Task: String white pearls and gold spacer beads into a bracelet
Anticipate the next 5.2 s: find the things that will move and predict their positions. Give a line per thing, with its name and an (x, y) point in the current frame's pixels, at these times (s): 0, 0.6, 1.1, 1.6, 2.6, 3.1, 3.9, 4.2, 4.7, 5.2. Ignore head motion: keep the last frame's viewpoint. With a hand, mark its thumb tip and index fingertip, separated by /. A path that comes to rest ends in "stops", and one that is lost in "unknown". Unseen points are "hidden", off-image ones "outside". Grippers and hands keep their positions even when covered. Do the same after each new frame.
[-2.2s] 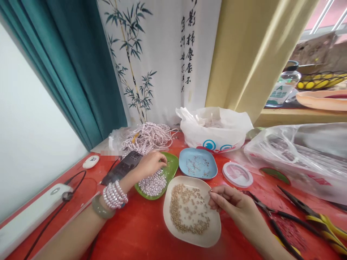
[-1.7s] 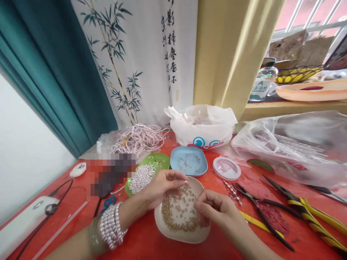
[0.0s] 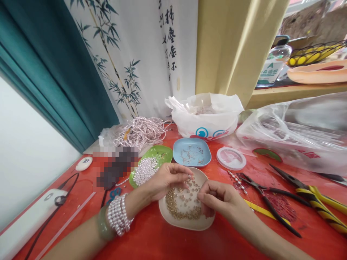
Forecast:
white pearl: (191, 177) (192, 179) (192, 178) (196, 188) (197, 187) (197, 188) stops
left hand: (191, 177)/(191, 174) (193, 179)/(191, 173) (193, 181)/(191, 177) (198, 189)/(198, 185) (159, 156)/(160, 157) (175, 160)/(176, 161) (194, 181)/(192, 179) stops

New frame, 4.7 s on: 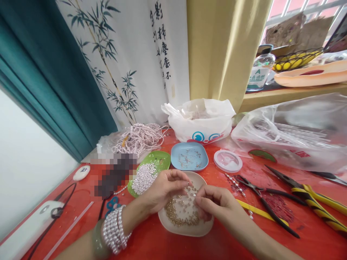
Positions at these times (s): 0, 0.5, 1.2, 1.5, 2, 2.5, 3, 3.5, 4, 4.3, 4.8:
white pearl: hidden hidden hidden hidden hidden hidden (172, 165) (189, 182) (189, 182) (190, 184) (190, 185)
left hand: (191, 184)/(189, 183) (190, 185)/(189, 183) (190, 184)/(185, 176) (190, 182)/(183, 176) (190, 183)/(190, 176) (152, 163)/(155, 162) (172, 166)/(173, 166) (190, 182)/(189, 179) (190, 183)/(190, 180) (191, 184)/(190, 180) (191, 187)/(190, 181)
right hand: (194, 199)/(199, 209) (193, 198)/(197, 207) (191, 194)/(195, 206) (191, 192)/(196, 204) (192, 193)/(196, 205) (191, 193)/(194, 204) (192, 192)/(196, 205) (193, 195)/(199, 209) stops

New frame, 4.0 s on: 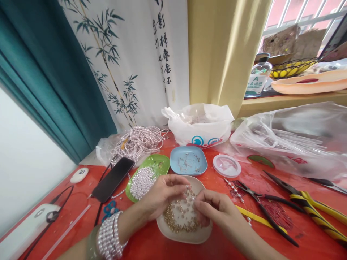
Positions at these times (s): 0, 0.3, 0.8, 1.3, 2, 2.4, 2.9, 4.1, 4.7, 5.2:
pearl and gold bead strand on clear thread: (235, 191) (234, 191) (234, 190) (234, 190) (236, 192) (228, 200) (248, 232) (233, 188) (234, 184) (235, 186)
left hand: (189, 188)/(188, 185) (190, 190)/(189, 185) (190, 192)/(189, 186) (191, 195)/(189, 191) (195, 195)/(192, 198) (199, 181)/(196, 185) (197, 200)/(201, 199) (199, 190)/(200, 191) (197, 180)/(193, 177) (196, 180)/(195, 179)
right hand: (192, 202)/(198, 213) (193, 200)/(198, 212) (194, 201)/(198, 212) (194, 202)/(196, 212) (196, 194)/(195, 211) (204, 196)/(202, 202) (208, 182)/(212, 193) (248, 148)/(244, 154) (196, 193)/(202, 203) (196, 195)/(201, 203)

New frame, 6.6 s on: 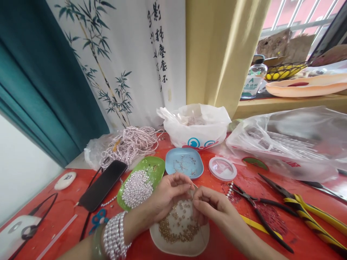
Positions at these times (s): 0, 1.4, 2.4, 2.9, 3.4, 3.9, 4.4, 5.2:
pearl and gold bead strand on clear thread: (230, 190) (238, 203) (240, 204) (242, 205) (242, 205) (241, 205) (241, 204) (238, 204)
white pearl: hidden (185, 188) (187, 197) (187, 199) (186, 198) (187, 200) (188, 203) (189, 208)
left hand: (193, 187)/(191, 185) (185, 189)/(184, 185) (189, 199)/(186, 194) (191, 203)/(186, 197) (189, 202)/(184, 197) (190, 204)/(185, 198) (190, 206)/(186, 200) (195, 214)/(188, 209)
right hand: (191, 200)/(196, 211) (193, 210)/(198, 223) (195, 213)/(201, 226) (196, 218)/(200, 226) (196, 218)/(201, 227) (194, 216)/(200, 228) (196, 217)/(200, 225) (189, 213)/(188, 221)

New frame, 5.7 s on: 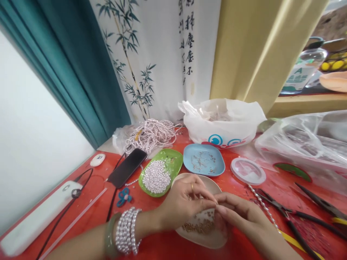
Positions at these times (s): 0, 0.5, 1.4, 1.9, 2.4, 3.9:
pearl and gold bead strand on clear thread: (265, 208) (249, 191) (267, 232) (277, 235) (264, 208) (264, 212)
left hand: (218, 204)/(220, 204) (205, 182)/(204, 187) (182, 194)/(185, 200) (181, 195)/(182, 201) (183, 194)/(183, 199) (208, 196)/(204, 191)
right hand: (213, 206)/(207, 208) (217, 206)/(221, 217) (227, 186)/(225, 189) (235, 178)/(233, 181) (278, 169)/(271, 167) (210, 212)/(215, 226)

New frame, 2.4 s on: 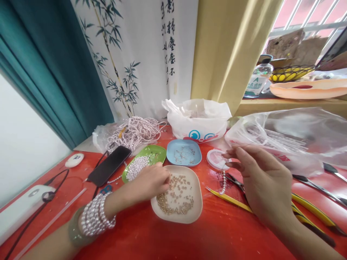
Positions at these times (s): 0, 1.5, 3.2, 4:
pearl and gold bead strand on clear thread: (224, 181) (225, 185) (220, 172) (229, 182)
left hand: (166, 182)/(165, 187) (186, 180)/(183, 177) (157, 169)/(162, 172) (181, 169)/(179, 167)
right hand: (233, 150)/(229, 150) (187, 192)/(190, 202) (199, 174)/(199, 184) (194, 183)/(194, 194)

